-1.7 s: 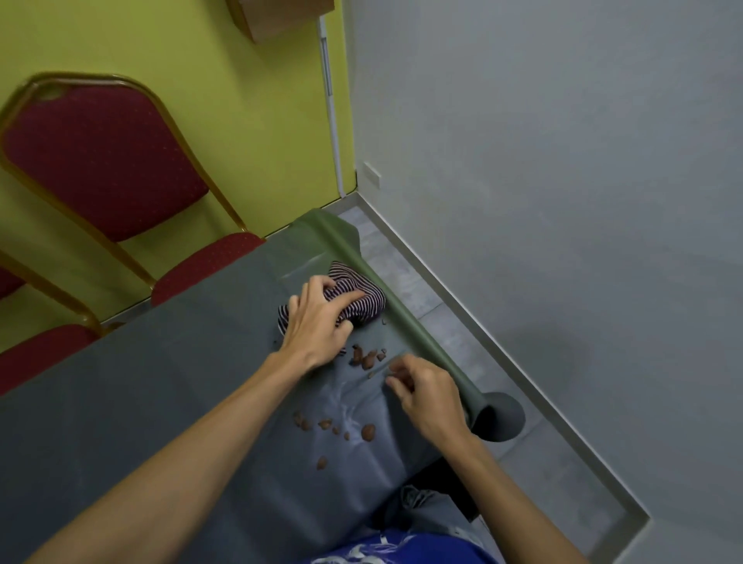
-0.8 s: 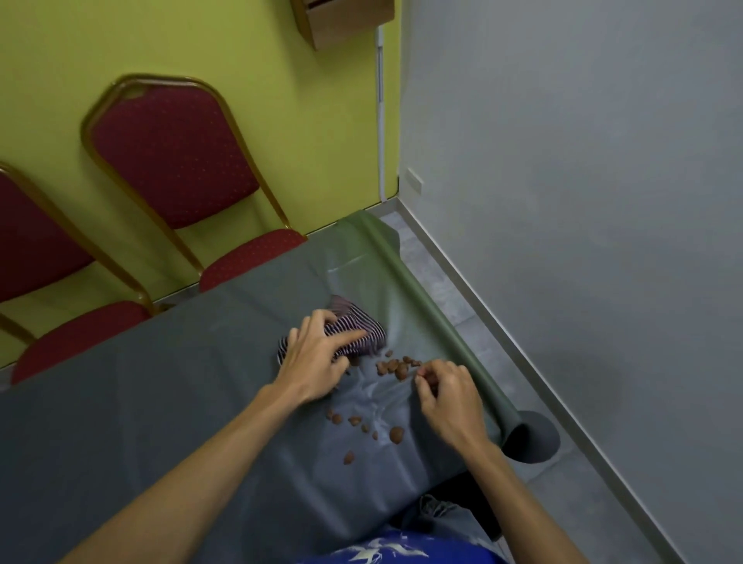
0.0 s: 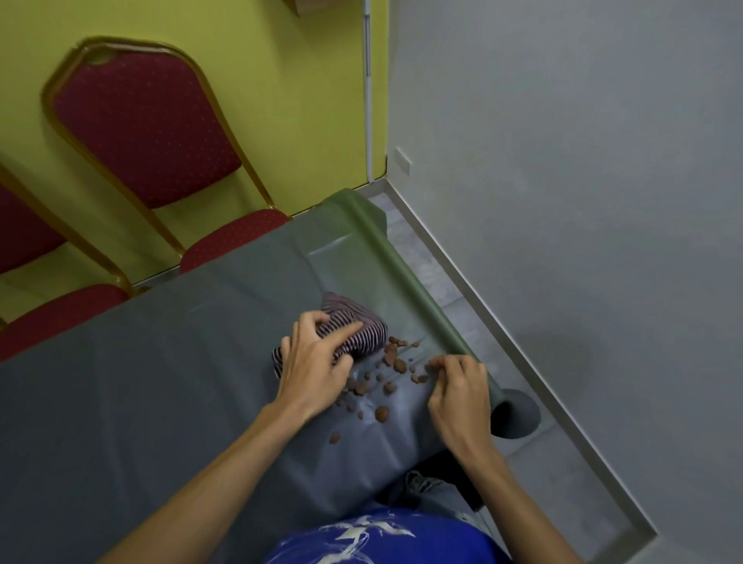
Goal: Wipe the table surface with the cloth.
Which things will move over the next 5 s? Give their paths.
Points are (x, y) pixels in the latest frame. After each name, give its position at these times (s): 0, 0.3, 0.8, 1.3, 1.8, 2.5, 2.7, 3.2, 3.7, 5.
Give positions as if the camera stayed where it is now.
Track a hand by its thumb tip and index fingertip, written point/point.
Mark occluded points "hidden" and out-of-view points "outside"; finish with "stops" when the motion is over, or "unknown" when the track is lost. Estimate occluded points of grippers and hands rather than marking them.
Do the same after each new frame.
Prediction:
striped cloth: (337, 334) (352, 329) (374, 317) (400, 333) (297, 337) (274, 417) (296, 431) (286, 449) (308, 401) (296, 362)
brown crumbs: (381, 378) (389, 378) (391, 381) (399, 388) (380, 393) (380, 407) (386, 411) (382, 417) (384, 414) (384, 422)
left hand: (342, 354)/(355, 320) (365, 353)/(378, 319) (382, 343)/(399, 313) (402, 362)/(429, 337) (310, 354)/(320, 318) (298, 442)/(298, 395) (314, 456)/(315, 408) (310, 471)/(305, 423) (324, 425)/(334, 383) (308, 374)/(314, 337)
right hand: (443, 377)/(434, 367) (453, 419)/(445, 380) (446, 438)/(450, 385) (446, 451)/(455, 415) (404, 493)/(414, 441) (398, 485)/(413, 430) (395, 482)/(412, 430) (388, 479)/(412, 434) stops

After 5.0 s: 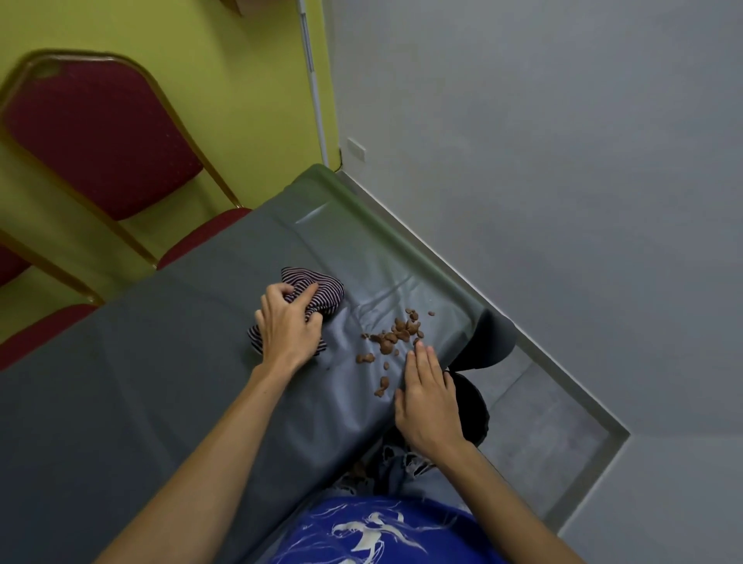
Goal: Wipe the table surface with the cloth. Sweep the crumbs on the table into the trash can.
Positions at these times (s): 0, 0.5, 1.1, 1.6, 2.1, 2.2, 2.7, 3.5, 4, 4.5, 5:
striped cloth: (300, 308) (278, 325) (275, 332) stops
trash can with black liner: (457, 412) (457, 412) (457, 412) (457, 412) (457, 412) (457, 412) (457, 412) (448, 413) (471, 439) (514, 483) (505, 464)
left hand: (313, 315)/(312, 284) (296, 333)/(286, 302) (342, 398)/(338, 363) (347, 413)/(335, 382) (440, 441)/(437, 416) (453, 452)/(449, 426) (452, 440)/(449, 424) (421, 413)/(411, 403) (427, 446)/(432, 422) (433, 491)/(439, 443) (429, 481)/(423, 433)
right hand: (400, 386)/(413, 346) (396, 387)/(412, 349) (397, 385)/(412, 347) (395, 391)/(408, 350) (458, 432)/(457, 402) (475, 443)/(471, 413) (500, 440)/(508, 416) (467, 426)/(478, 413) (497, 469)/(512, 442) (555, 539)/(582, 478) (553, 525)/(588, 453)

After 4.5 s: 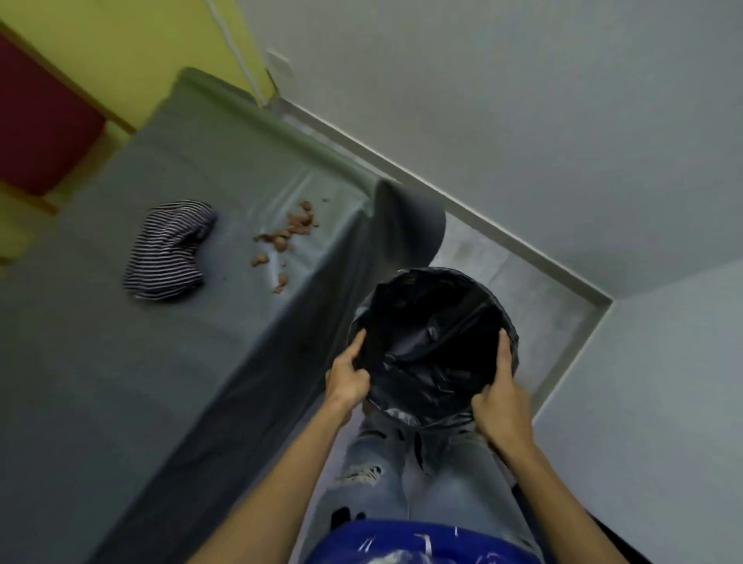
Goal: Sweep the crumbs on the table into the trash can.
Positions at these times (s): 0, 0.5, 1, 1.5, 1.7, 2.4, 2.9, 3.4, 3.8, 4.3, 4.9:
striped cloth: (167, 249) (167, 249) (167, 249) (167, 249) (167, 249) (167, 249) (167, 249) (167, 249) (144, 255) (172, 235) (242, 253)
trash can with black liner: (434, 347) (398, 320) (400, 331) (400, 324) (397, 328) (388, 329) (394, 325) (377, 318) (369, 314) (369, 310) (364, 311)
left hand: (360, 372)/(364, 327) (327, 358)/(320, 315) (321, 375)/(312, 316) (307, 356)/(315, 302) (313, 362)/(319, 316) (305, 362)/(313, 318) (307, 355)/(316, 314) (256, 293)/(275, 267) (168, 243)/(162, 208) (178, 230)/(167, 200) (250, 263)/(246, 226)
right hand: (485, 390)/(505, 326) (457, 372)/(483, 292) (454, 342)/(475, 284) (475, 376)/(466, 323) (465, 376)/(461, 324) (436, 368)/(443, 335) (447, 357)/(454, 314) (428, 343)/(455, 268) (424, 339)/(452, 257) (422, 340)/(447, 260) (418, 341)/(441, 259)

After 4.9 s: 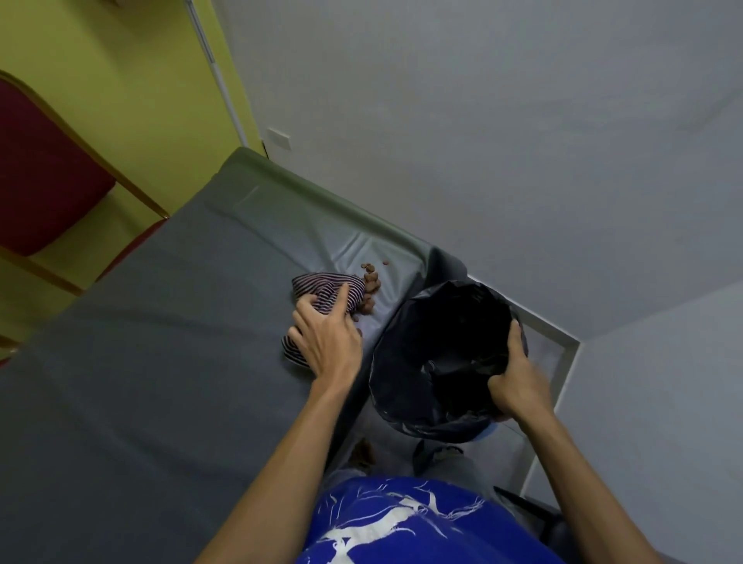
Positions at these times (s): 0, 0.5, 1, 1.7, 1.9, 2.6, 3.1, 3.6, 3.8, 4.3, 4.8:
striped cloth: (324, 312) (371, 292) (380, 299) (344, 285) (416, 337) (321, 281) stops
trash can with black liner: (447, 361) (449, 359) (452, 361) (449, 365) (452, 366) (449, 364) (466, 370) (483, 392) (486, 399) (448, 385) (424, 377)
brown crumbs: (368, 293) (433, 368) (439, 381) stops
left hand: (348, 320)/(346, 288) (380, 295)/(382, 261) (394, 313)/(410, 285) (366, 292)/(376, 269) (430, 347)/(447, 322) (355, 302)/(351, 265) (408, 367)/(419, 337) (424, 393)/(424, 348) (426, 404)/(428, 355) (407, 398)/(408, 365) (395, 394)/(393, 368)
right hand: (502, 384)/(514, 316) (509, 378)/(515, 312) (511, 381)/(523, 317) (508, 390)/(521, 325) (510, 389)/(522, 326) (515, 393)/(522, 328) (544, 421)/(557, 358) (558, 441)/(573, 384) (556, 440)/(570, 388) (494, 408)/(502, 375) (460, 396)/(468, 369)

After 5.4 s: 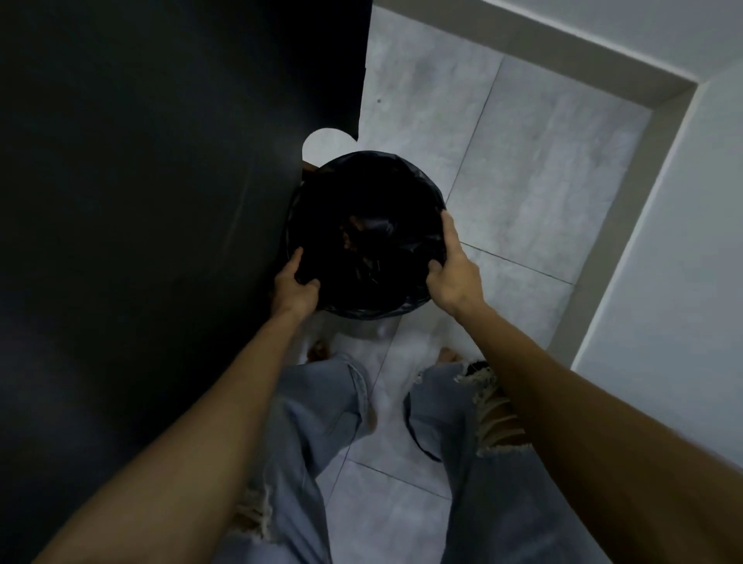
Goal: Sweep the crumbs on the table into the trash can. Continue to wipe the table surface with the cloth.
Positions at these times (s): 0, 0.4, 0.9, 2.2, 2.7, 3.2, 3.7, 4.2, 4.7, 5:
left hand: (317, 285)/(301, 247) (322, 319)/(315, 262) unknown
right hand: (439, 262)/(449, 207) (459, 309)/(477, 229) unknown

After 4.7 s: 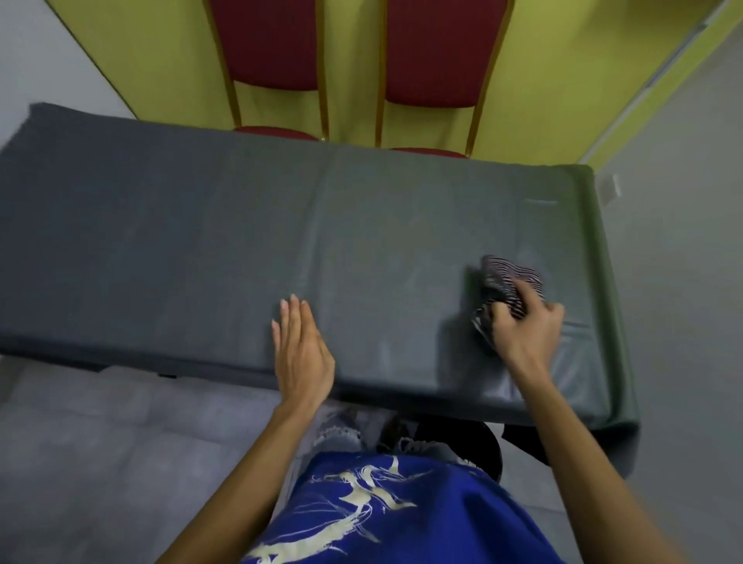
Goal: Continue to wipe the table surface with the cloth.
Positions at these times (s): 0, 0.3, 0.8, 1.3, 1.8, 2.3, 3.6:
striped cloth: (506, 298) (301, 298) (484, 300) (503, 335) (458, 330) (546, 333) (398, 322)
left hand: (307, 336)/(296, 305) (299, 345)/(282, 311) (297, 335)/(281, 300) (377, 331)/(361, 300) (425, 342)/(411, 309) (432, 340)/(417, 306) (383, 294)/(376, 301)
right hand: (499, 303)/(515, 279) (306, 319)/(302, 285) (476, 309)/(494, 283) (504, 358)/(515, 324) (456, 355)/(466, 320) (537, 341)/(558, 318) (425, 335)/(413, 290)

